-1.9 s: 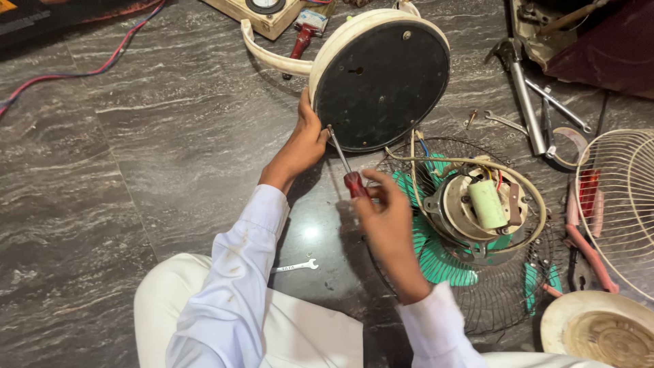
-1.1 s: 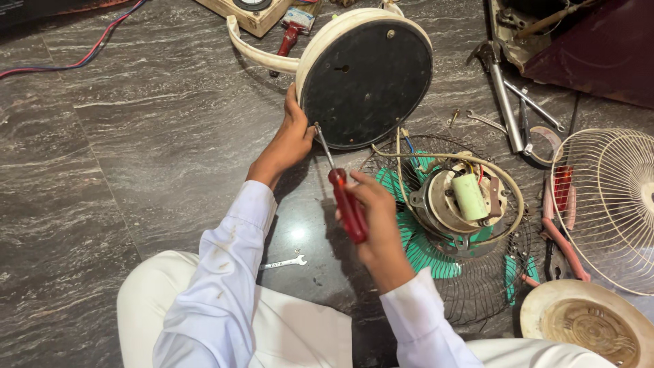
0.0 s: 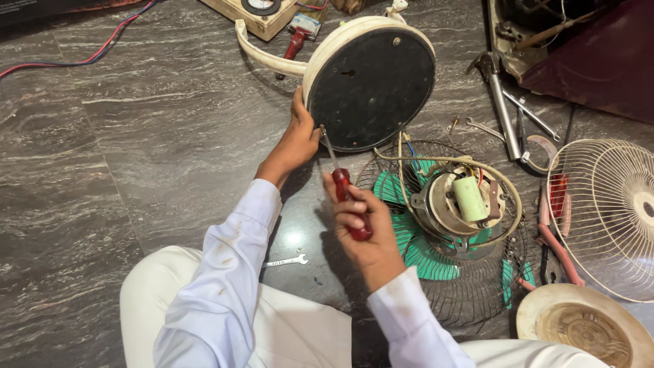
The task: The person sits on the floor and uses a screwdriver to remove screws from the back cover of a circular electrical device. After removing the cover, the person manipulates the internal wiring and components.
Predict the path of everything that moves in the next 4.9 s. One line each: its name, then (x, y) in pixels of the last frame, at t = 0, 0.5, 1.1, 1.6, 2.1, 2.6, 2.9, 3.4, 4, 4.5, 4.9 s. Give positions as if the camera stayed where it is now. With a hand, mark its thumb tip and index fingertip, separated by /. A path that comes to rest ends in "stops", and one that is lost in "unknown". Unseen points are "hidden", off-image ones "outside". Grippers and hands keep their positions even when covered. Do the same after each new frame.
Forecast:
left hand: (320, 130)/(298, 85) (331, 136)/(300, 83) (326, 132)/(297, 84) (317, 115)/(305, 117) (323, 119)/(321, 124) (325, 118)/(327, 122) (317, 120)/(318, 119) stops
right hand: (354, 190)/(338, 181) (342, 192)/(340, 182) (371, 187)/(349, 175) (369, 198)/(342, 191) (349, 197)/(335, 187) (375, 202)/(360, 194) (354, 204)/(341, 193) (358, 203)/(349, 193) (348, 198)/(337, 192) (360, 190)/(339, 190) (354, 194)/(329, 202)

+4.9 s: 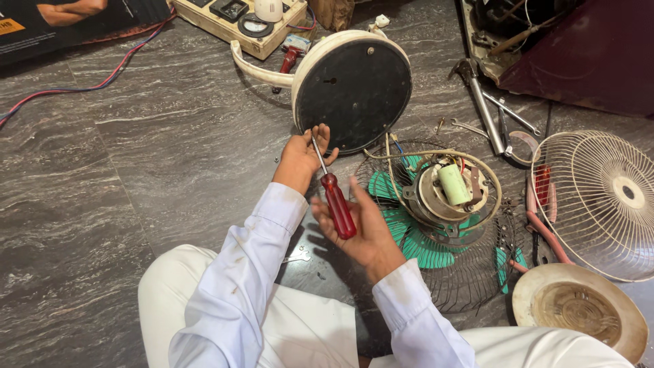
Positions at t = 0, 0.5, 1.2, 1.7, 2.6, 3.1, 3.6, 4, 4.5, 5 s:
red-handled screwdriver: (331, 186) (334, 183) (335, 193) (325, 196) (361, 185) stops
round cream fan base with black cover: (353, 94) (353, 94) (353, 94) (353, 94) (353, 94) (353, 94) (353, 94) (353, 94) (354, 89) (343, 82)
small cover screw: (313, 137) (310, 133) (315, 152) (304, 158) (286, 167) stops
left hand: (311, 129)/(315, 124) (309, 129)/(314, 129) (310, 142)/(315, 139) (301, 151)/(311, 147) (339, 162)/(343, 149) (341, 164)/(344, 150) (340, 163)/(345, 149) (338, 159)/(332, 148) (329, 158)/(323, 139) (323, 149)/(319, 134)
right hand: (350, 190)/(328, 200) (352, 189)/(333, 190) (338, 198)/(335, 202) (335, 197)/(329, 201) (365, 190)/(370, 187) (370, 188)/(376, 183) (366, 197)/(375, 187) (380, 186)/(369, 187) (379, 188)/(363, 186) (376, 185)/(360, 183)

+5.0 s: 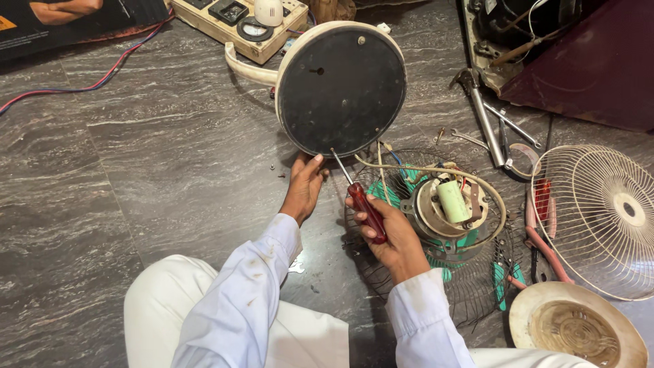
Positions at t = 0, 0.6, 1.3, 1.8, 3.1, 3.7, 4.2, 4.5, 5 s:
red-handled screwdriver: (359, 195) (355, 200) (341, 208) (337, 210) (330, 209) (327, 214) (327, 213) (328, 215) (332, 213)
round cream fan base with black cover: (341, 90) (334, 101) (329, 106) stops
small cover screw: (332, 150) (324, 157) (324, 162) stops
right hand: (373, 195)/(356, 193) (369, 199)/(353, 200) (339, 218)/(343, 204) (356, 220)/(338, 205) (338, 213)/(334, 209) (341, 221)/(324, 213) (323, 217)/(328, 208) (339, 218)/(323, 212) (328, 218)/(338, 205)

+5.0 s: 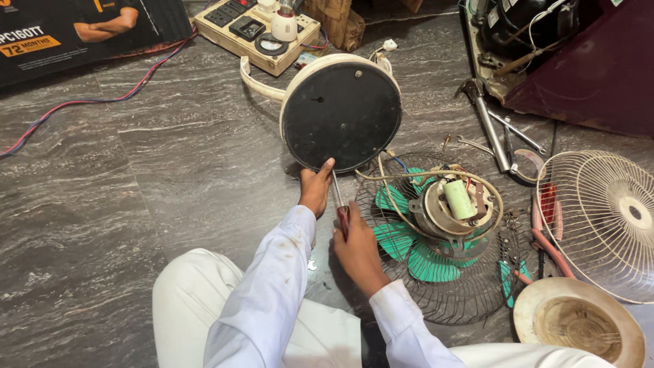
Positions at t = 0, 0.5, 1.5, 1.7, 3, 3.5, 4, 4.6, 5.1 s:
right hand: (339, 219)/(348, 208) (349, 213)/(338, 207) (339, 216)/(337, 219) (356, 211)/(338, 206) (350, 208)/(344, 207) (344, 209)/(337, 215) (353, 209)/(341, 209) (347, 221)/(354, 211) (349, 223)/(346, 213)

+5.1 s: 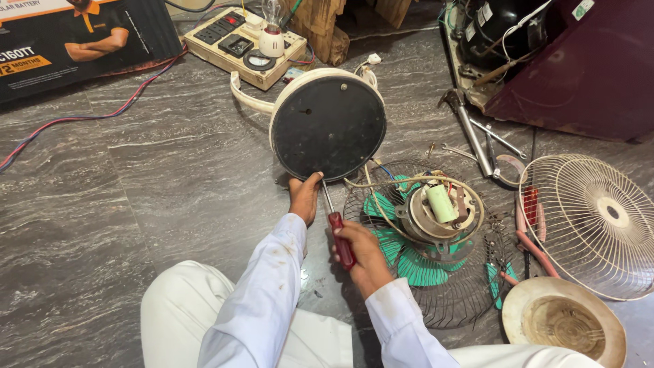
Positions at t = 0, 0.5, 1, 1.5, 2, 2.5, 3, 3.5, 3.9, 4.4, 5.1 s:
red-handled screwdriver: (336, 223) (340, 216) (343, 217) (340, 218) (334, 225) (314, 241) stops
right hand: (338, 231)/(335, 220) (356, 227)/(340, 220) (337, 230)/(349, 214) (356, 225)/(344, 224) (339, 226)/(337, 226) (332, 231)/(334, 223) (324, 176)/(326, 186) (323, 174)/(326, 180) (323, 174)/(329, 181) (323, 173)/(335, 178) (323, 174)/(327, 180)

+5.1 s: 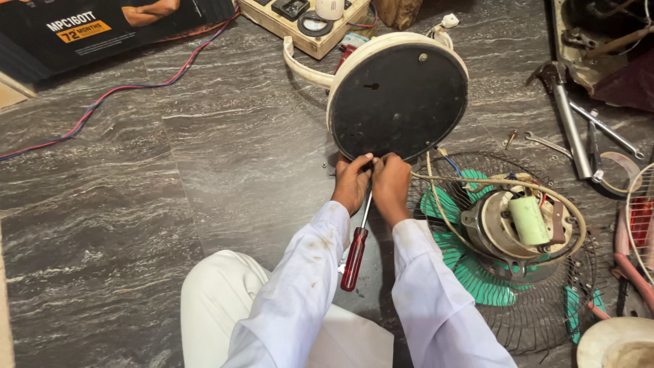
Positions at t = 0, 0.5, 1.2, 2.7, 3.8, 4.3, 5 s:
red-handled screwdriver: (361, 235) (361, 235) (361, 235) (448, 188) (453, 195) (455, 195) (448, 193)
small cover screw: (375, 159) (370, 171) hidden (289, 172) stops
left hand: (368, 157)/(360, 140) (369, 154)/(359, 135) (339, 159)/(354, 135) (354, 144)/(353, 134) (354, 146)/(357, 138) (355, 146)/(357, 138) (349, 148)/(354, 137)
right hand: (376, 158)/(379, 164) (372, 170)/(383, 175) (314, 183)/(316, 179) (454, 200)/(448, 192) (461, 206)/(453, 195) (463, 205)/(457, 193) (463, 199)/(444, 189)

